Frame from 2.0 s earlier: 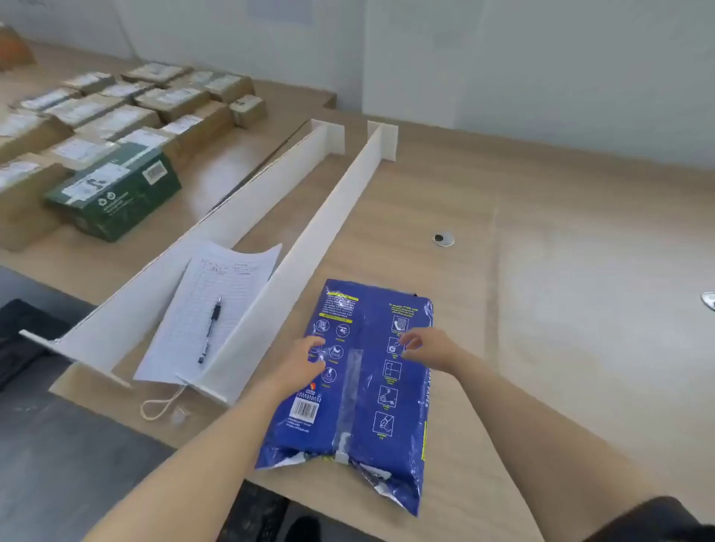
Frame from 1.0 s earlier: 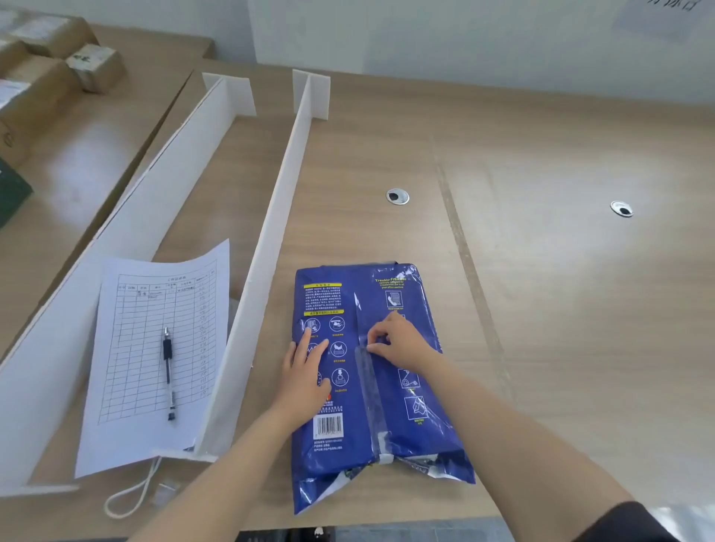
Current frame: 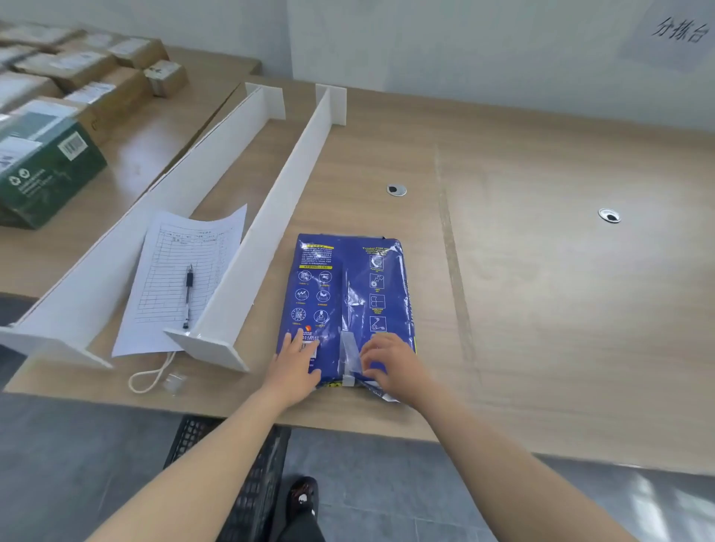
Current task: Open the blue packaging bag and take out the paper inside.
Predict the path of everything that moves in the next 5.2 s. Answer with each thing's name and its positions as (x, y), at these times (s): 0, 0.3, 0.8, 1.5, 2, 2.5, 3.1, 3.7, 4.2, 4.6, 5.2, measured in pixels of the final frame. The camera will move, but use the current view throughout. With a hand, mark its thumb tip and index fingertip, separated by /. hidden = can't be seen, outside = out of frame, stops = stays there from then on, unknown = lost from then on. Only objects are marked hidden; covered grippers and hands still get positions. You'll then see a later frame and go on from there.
blue paper packaging bag: (347, 311) (351, 323) (357, 353) (351, 317) (347, 304) (347, 297) (337, 292) (329, 280) stops
clear tape strip: (350, 356) (352, 373) (382, 461) (357, 433) hidden hidden hidden hidden hidden hidden hidden
left hand: (316, 366)/(314, 333) (317, 383)/(313, 352) (308, 396)/(310, 367) (324, 376)/(318, 333) (326, 381)/(327, 326) (300, 346)/(328, 300) (297, 339)/(308, 312) (289, 337)/(324, 314) (317, 375)/(330, 334) stops
right hand: (367, 369)/(366, 371) (372, 397)/(369, 401) (403, 464)/(409, 469) (376, 377)/(374, 353) (364, 379)/(358, 338) (400, 339)/(380, 300) (399, 333)/(405, 334) (398, 352)/(377, 320) (373, 375)/(364, 332) (373, 374)/(360, 338) (373, 371)/(363, 339)

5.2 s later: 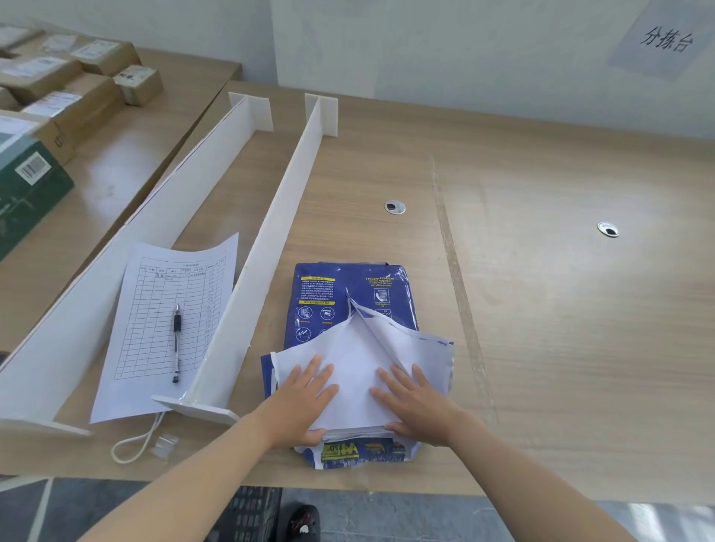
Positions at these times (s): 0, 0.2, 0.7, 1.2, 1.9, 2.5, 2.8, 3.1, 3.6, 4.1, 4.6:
blue paper packaging bag: (352, 346) (353, 347) (353, 346) (353, 348) (356, 352) (368, 371) (372, 377) (395, 373) stops
stack of white paper sheets: (353, 378) (354, 378) (353, 378) (355, 375) (347, 369) (345, 360) (343, 368) (355, 378) (362, 400) (342, 383) (367, 302)
left hand: (324, 426)/(335, 381) (324, 425)/(335, 380) (324, 425)/(336, 380) (327, 422)/(335, 382) (317, 442)/(318, 403) (315, 376)/(318, 423) (315, 371)/(332, 391) (327, 359)/(338, 366) (328, 389)/(333, 393) (351, 347)/(361, 326) (329, 259)/(327, 206)
right hand: (386, 419)/(372, 381) (385, 419)/(372, 382) (403, 448)/(393, 410) (404, 443)/(396, 417) (375, 410)/(359, 374) (392, 377)/(359, 350) (411, 375)/(370, 353) (443, 402)/(389, 375) (443, 367)/(423, 371) (392, 355)/(394, 350) (448, 296)/(462, 253)

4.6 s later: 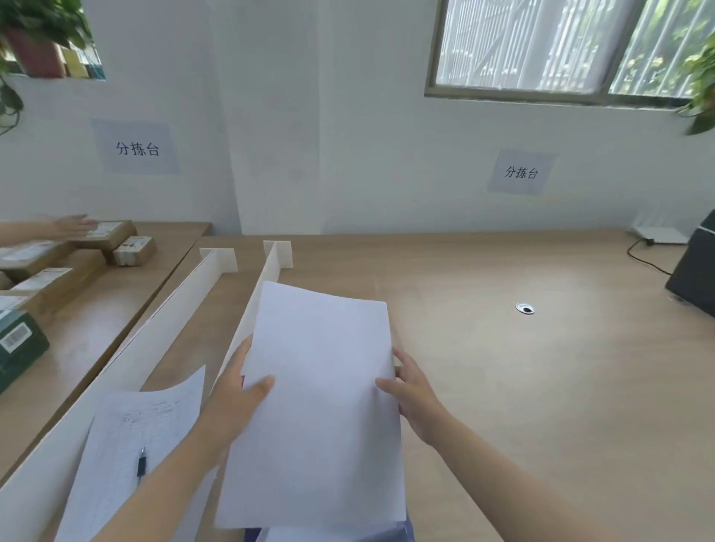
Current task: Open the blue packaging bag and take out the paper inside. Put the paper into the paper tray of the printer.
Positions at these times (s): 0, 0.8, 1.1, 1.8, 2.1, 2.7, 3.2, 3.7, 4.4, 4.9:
stack of white paper sheets: (318, 405) (620, 409) outside outside outside outside outside outside outside outside
left hand: (275, 370)/(271, 331) (579, 385)/(557, 336) outside outside outside outside outside outside outside outside
right hand: (373, 385)/(380, 349) (687, 429)/(710, 372) outside outside outside outside outside outside outside outside

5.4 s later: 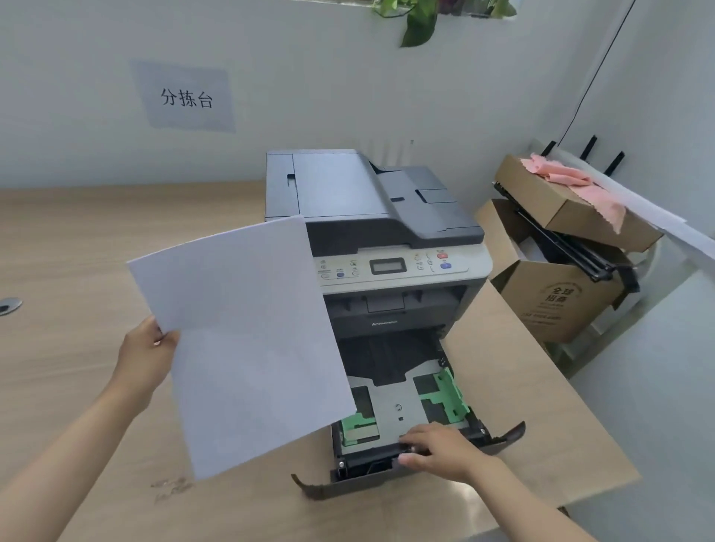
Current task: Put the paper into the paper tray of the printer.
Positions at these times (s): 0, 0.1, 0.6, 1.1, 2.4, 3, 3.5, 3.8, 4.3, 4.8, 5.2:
stack of white paper sheets: (248, 344) (262, 346) (365, 403) (424, 444) (406, 431) (404, 420) (398, 399) (397, 389) (397, 387) (397, 387) (404, 383)
black printer paper tray with green guides: (397, 408) (404, 414) (433, 479) (426, 457) (409, 441) (407, 429) (402, 413) (402, 406) (402, 404) (402, 403) (408, 399)
left hand: (179, 334)/(192, 323) (192, 339)/(203, 330) (298, 383)/(307, 361) (359, 425)/(368, 412) (344, 442)/(341, 421) (344, 446)/(343, 422) (333, 406)/(335, 388) (327, 393)/(332, 381) (335, 419)/(353, 411) (340, 415)/(357, 411) (392, 454)/(387, 429)
right hand: (396, 453)/(397, 437) (405, 460)/(400, 447) outside/(430, 527) (482, 441)/(462, 426) (460, 425)/(453, 396) (481, 435)/(470, 420) (461, 388)/(451, 390) (454, 374)/(453, 365) (471, 386)/(457, 380) (465, 384)/(453, 379) (458, 437)/(442, 422)

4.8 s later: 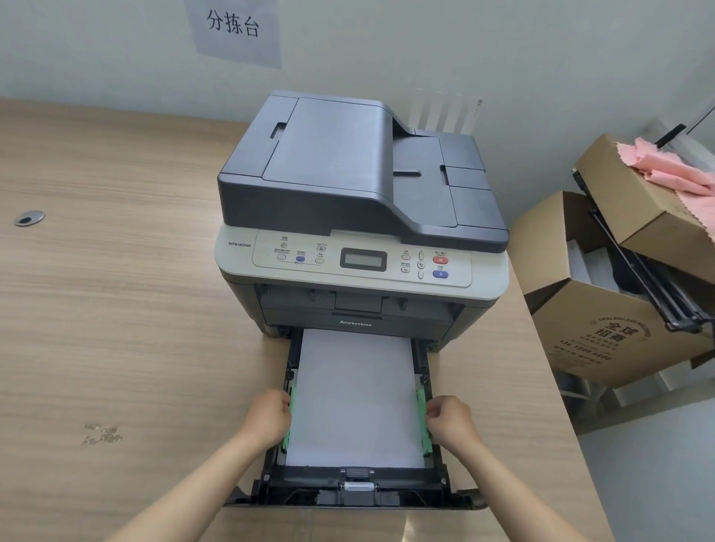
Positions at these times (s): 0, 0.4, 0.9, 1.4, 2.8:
stack of white paper sheets: (355, 397) (356, 398) (358, 393) (355, 358) hidden
black printer paper tray with green guides: (356, 416) (356, 417) (358, 410) (355, 377) (353, 338)
left hand: (279, 410)/(297, 412) (309, 478)/(320, 444) (287, 500)/(305, 446) (281, 414)/(249, 337) (270, 334)/(254, 307)
right hand: (437, 415)/(429, 404) (396, 483)/(389, 455) (413, 487)/(400, 460) (422, 443)/(439, 382) (435, 350)/(456, 330)

